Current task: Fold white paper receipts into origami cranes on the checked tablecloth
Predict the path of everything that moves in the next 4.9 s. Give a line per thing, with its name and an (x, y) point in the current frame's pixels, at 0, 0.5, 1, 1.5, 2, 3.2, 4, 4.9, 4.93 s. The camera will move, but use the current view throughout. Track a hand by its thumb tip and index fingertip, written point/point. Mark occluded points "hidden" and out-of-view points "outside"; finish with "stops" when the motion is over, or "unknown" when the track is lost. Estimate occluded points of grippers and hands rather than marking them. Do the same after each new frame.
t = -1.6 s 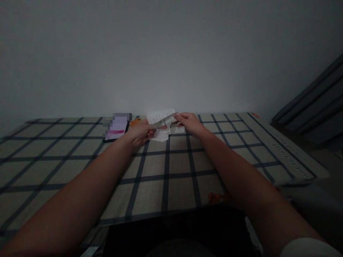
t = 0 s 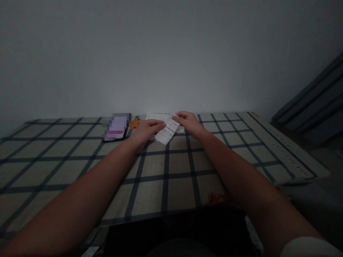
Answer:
white printed paper receipt: (168, 129) (169, 131) (169, 126) (170, 127) (170, 128) (168, 122) (167, 121) (163, 116) (163, 116)
left hand: (166, 125)/(166, 125) (167, 128)/(168, 127) (165, 125)/(165, 125) (165, 126)/(164, 129) (166, 128)/(164, 131) (164, 124)/(163, 127) (163, 121)/(163, 124) (160, 120)/(158, 121) (160, 120)/(158, 121)

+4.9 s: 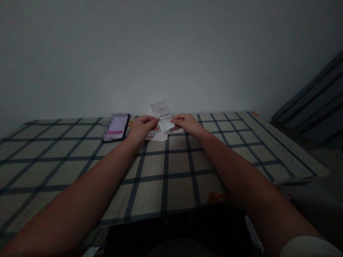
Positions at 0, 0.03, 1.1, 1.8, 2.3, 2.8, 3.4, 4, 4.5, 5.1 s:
white printed paper receipt: (163, 116) (163, 116) (164, 126) (167, 131) (163, 131) (160, 125) (163, 127) (163, 128) (169, 122) (166, 129)
left hand: (160, 120)/(157, 121) (160, 120)/(157, 121) (165, 124)/(165, 124) (166, 126)/(164, 125) (164, 126)/(164, 126) (158, 121)/(155, 121) (161, 123)/(160, 122) (162, 124)/(161, 123) (155, 120)/(157, 118) (155, 118)/(157, 118)
right hand: (170, 122)/(170, 122) (170, 122)/(171, 122) (169, 125)/(171, 126) (169, 125)/(169, 127) (166, 127)/(168, 126) (174, 120)/(174, 120) (170, 120)/(170, 122) (169, 120)/(170, 122) (175, 114)/(176, 117) (171, 120)/(172, 121)

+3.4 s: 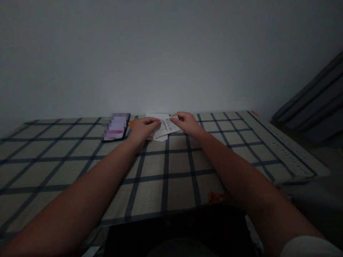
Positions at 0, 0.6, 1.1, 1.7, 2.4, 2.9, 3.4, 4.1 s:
white printed paper receipt: (163, 126) (164, 128) (170, 122) (166, 128) (166, 128) (163, 118) (167, 122) (168, 125)
left hand: (161, 123)/(160, 122) (162, 123)/(161, 123) (155, 120)/(157, 118) (155, 118)/(157, 118) (165, 126)/(164, 128) (161, 123)/(161, 123) (166, 126)/(164, 129) (165, 126)/(160, 131)
right hand: (170, 120)/(170, 122) (170, 120)/(170, 122) (175, 114)/(177, 116) (171, 119)/(172, 121) (171, 118)/(172, 122) (168, 126)/(166, 125) (169, 120)/(174, 124) (170, 119)/(172, 124)

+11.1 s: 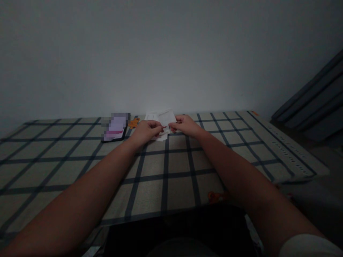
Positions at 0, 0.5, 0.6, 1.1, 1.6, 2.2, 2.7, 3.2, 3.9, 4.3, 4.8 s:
white printed paper receipt: (167, 119) (165, 118) (165, 118) (167, 115) (165, 123) (167, 121) (168, 124) (163, 119) (164, 114) (166, 113) (161, 112)
left hand: (162, 129)/(163, 131) (164, 123)/(163, 127) (163, 121)/(162, 126) (161, 118)/(162, 124) (163, 124)/(160, 124) (163, 121)/(160, 121) (168, 125)/(169, 123) (156, 121)/(158, 117) (155, 120)/(157, 115) (165, 122)/(165, 120) (161, 118)/(161, 120)
right hand: (169, 126)/(172, 128) (169, 122)/(172, 125) (170, 120)/(172, 124) (170, 120)/(173, 122) (170, 118)/(170, 121) (168, 122)/(173, 125) (167, 122)/(172, 126) (175, 116)/(179, 114) (173, 116)/(174, 120) (173, 113)/(177, 118) (172, 115)/(176, 109)

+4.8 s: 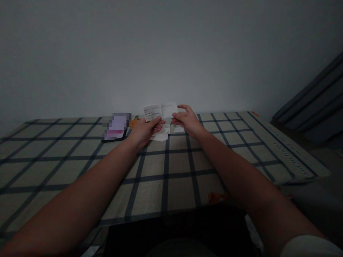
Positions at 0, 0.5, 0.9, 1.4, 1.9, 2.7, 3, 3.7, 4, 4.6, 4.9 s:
white printed paper receipt: (161, 112) (166, 114) (166, 115) (166, 118) (167, 117) (164, 122) (165, 123) (166, 127) (165, 128) (164, 121) (165, 121)
left hand: (161, 118)/(161, 120) (160, 116)/(163, 123) (163, 121)/(163, 123) (164, 123)/(163, 127) (167, 127)/(166, 128) (166, 124)/(164, 122) (165, 121)/(164, 122) (165, 122)/(164, 122) (165, 122)/(164, 123) (160, 117)/(158, 120) (160, 119)/(158, 124)
right hand: (172, 115)/(176, 109) (170, 117)/(171, 120) (169, 120)/(170, 122) (169, 125)/(172, 127) (168, 123)/(171, 124) (168, 122)/(168, 120) (167, 124)/(170, 124) (167, 122)/(168, 123) (166, 124)/(167, 125) (166, 123)/(168, 125) (168, 119)/(172, 124)

